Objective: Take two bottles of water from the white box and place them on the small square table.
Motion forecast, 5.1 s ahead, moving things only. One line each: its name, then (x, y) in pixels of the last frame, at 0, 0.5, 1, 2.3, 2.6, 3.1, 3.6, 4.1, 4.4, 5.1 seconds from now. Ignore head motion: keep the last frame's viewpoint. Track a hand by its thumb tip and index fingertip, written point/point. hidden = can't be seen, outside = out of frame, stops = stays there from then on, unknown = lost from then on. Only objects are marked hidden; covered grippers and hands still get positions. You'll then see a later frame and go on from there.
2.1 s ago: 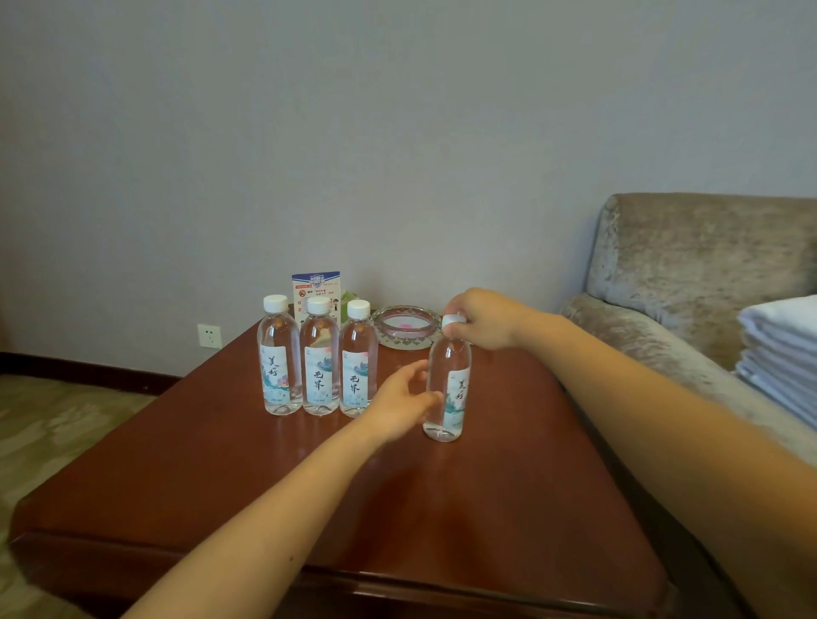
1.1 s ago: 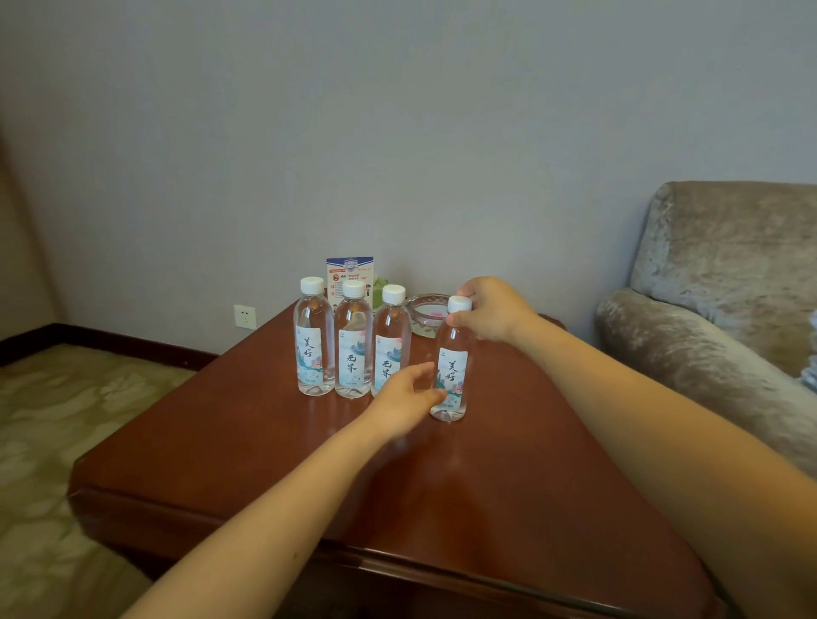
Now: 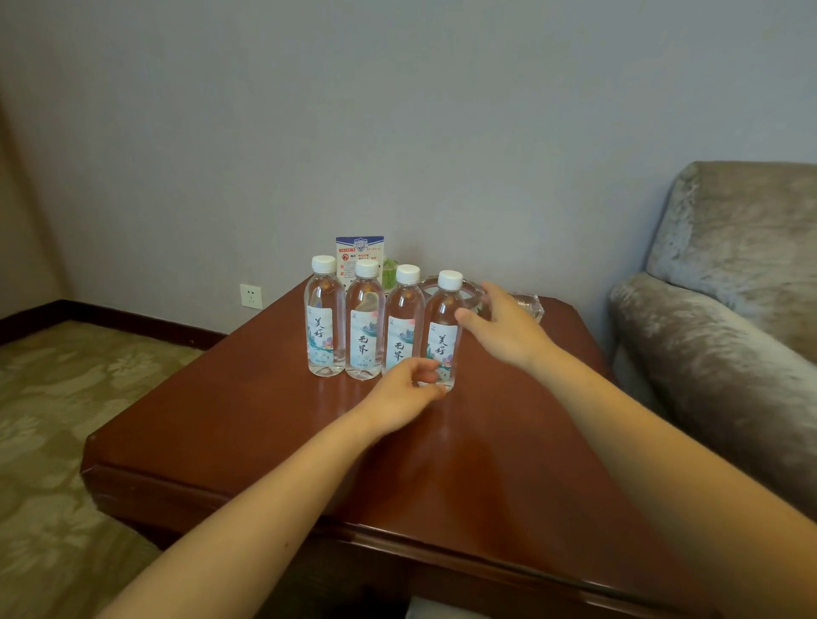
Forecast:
left hand: (443, 387)/(437, 363) (490, 413)/(489, 373) (536, 385)/(529, 347) unknown
right hand: (455, 310)/(475, 282) (502, 402)/(512, 362) (544, 379)/(551, 346) unknown

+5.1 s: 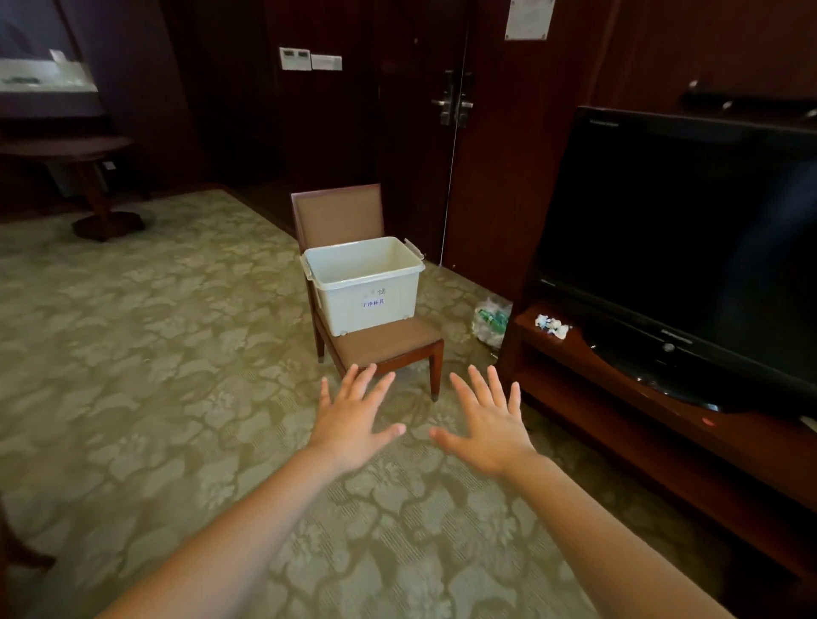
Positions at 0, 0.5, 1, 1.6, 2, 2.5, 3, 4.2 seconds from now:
clear water bottle with white cap: hidden hidden hidden hidden (349, 292) (349, 292) (350, 300) (353, 259)
clear water bottle with white cap: hidden hidden hidden hidden hidden (401, 280) (400, 281) (376, 248)
left hand: (406, 421)/(390, 367) (401, 309)/(388, 279) (397, 262)/(380, 244) (365, 239)/(354, 230) (359, 261)/(349, 255) (356, 284)/(341, 279) (350, 292)/(338, 290) (356, 252)/(351, 256)
right hand: (428, 423)/(454, 368) (417, 302)/(431, 271) (410, 257)/(415, 237) (377, 236)/(382, 224) (378, 257)/(381, 250) (387, 278)/(387, 275) (386, 278)/(385, 281) (367, 250)/(365, 251)

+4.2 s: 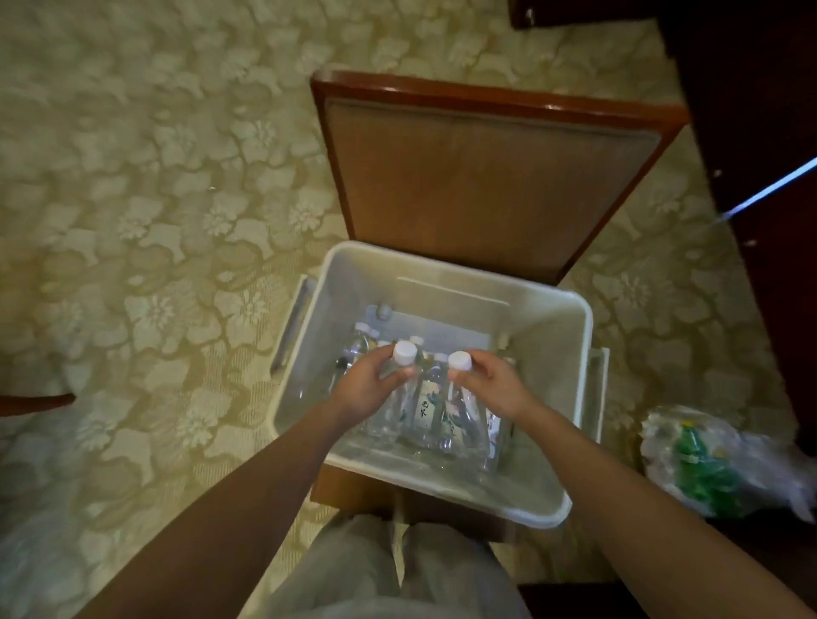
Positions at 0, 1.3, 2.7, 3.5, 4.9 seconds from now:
clear water bottle with white cap: (392, 392) outside hidden hidden hidden
clear water bottle with white cap: (465, 407) outside hidden hidden hidden

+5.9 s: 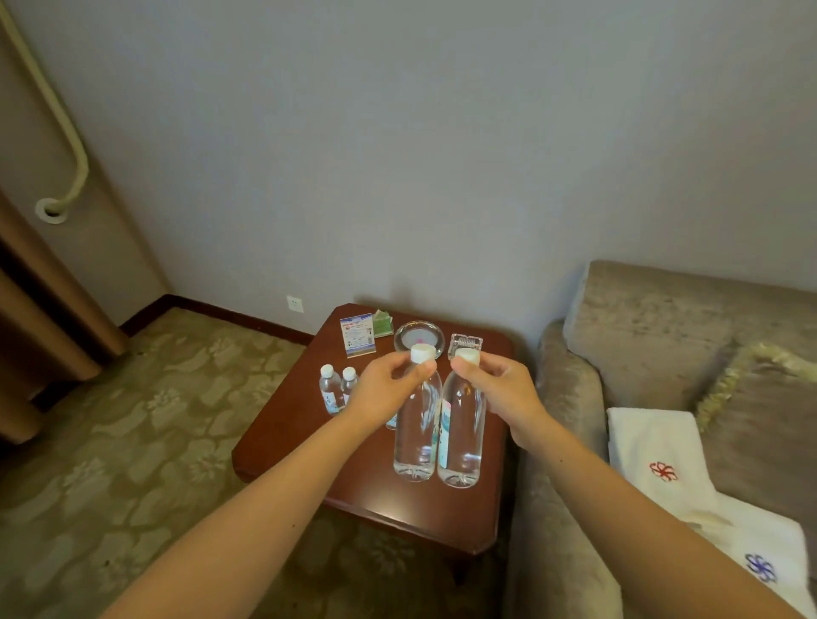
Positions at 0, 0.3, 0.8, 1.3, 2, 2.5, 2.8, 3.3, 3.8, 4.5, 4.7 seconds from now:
clear water bottle with white cap: (417, 416) (429, 413) (446, 425) (449, 424) (444, 426) (429, 423) (423, 414) (417, 408) stops
left hand: (432, 362)/(431, 360) (442, 378)/(443, 371) (457, 412)/(459, 399) (457, 413)/(460, 399) (456, 423)/(446, 399) (432, 420)/(430, 399) (406, 426)/(410, 412) (406, 433)/(406, 413) (405, 433)/(403, 413) (448, 439)/(453, 427) (459, 441)/(462, 426)
right hand: (453, 360)/(451, 357) (461, 375)/(459, 374) (471, 409)/(469, 404) (469, 413)/(470, 404) (444, 405)/(444, 389) (426, 403)/(428, 391) (420, 395)/(423, 385) (413, 392)/(418, 382) (408, 393)/(415, 383) (455, 404)/(461, 388) (462, 408)/(472, 395)

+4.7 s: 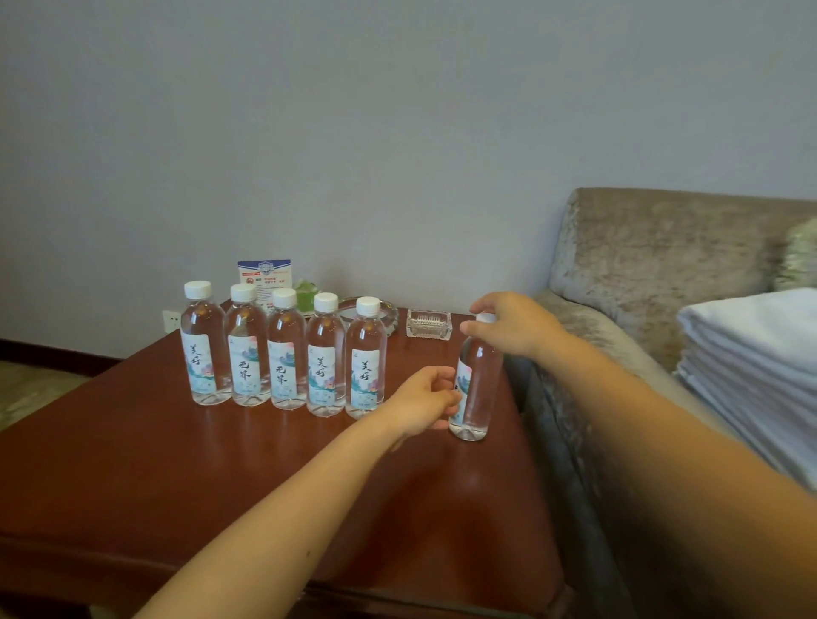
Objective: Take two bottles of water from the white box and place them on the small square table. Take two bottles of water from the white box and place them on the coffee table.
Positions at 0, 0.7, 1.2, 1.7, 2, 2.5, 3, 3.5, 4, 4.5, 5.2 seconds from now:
clear water bottle with white cap: (476, 379) (449, 375) (416, 370) (407, 367) stops
left hand: (458, 392)/(457, 374) (436, 402)/(429, 375) (393, 407)/(396, 378) (382, 406)/(383, 381) (383, 406)/(384, 382) (382, 409)/(379, 385) (324, 444)/(331, 409) (316, 472)/(311, 438) (313, 472)/(303, 445) (331, 487)/(323, 418) unknown
right hand: (459, 324)/(470, 312) (439, 329)/(452, 320) (408, 323)/(414, 311) (400, 320)/(407, 309) (399, 320)/(404, 308) (407, 338)/(432, 301) (340, 446)/(335, 416) (334, 478)/(342, 444) (338, 482)/(351, 453) (421, 477)/(429, 430) unknown

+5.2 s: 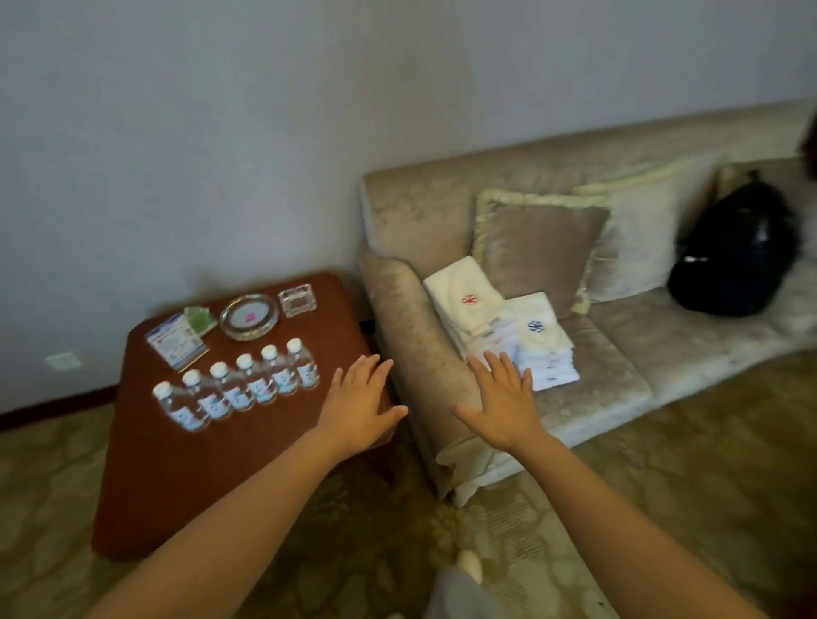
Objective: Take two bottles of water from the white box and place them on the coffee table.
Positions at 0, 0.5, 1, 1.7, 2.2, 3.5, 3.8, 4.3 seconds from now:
left hand: (405, 403)/(390, 354) outside/(784, 487) unknown
right hand: (453, 396)/(470, 350) outside unknown

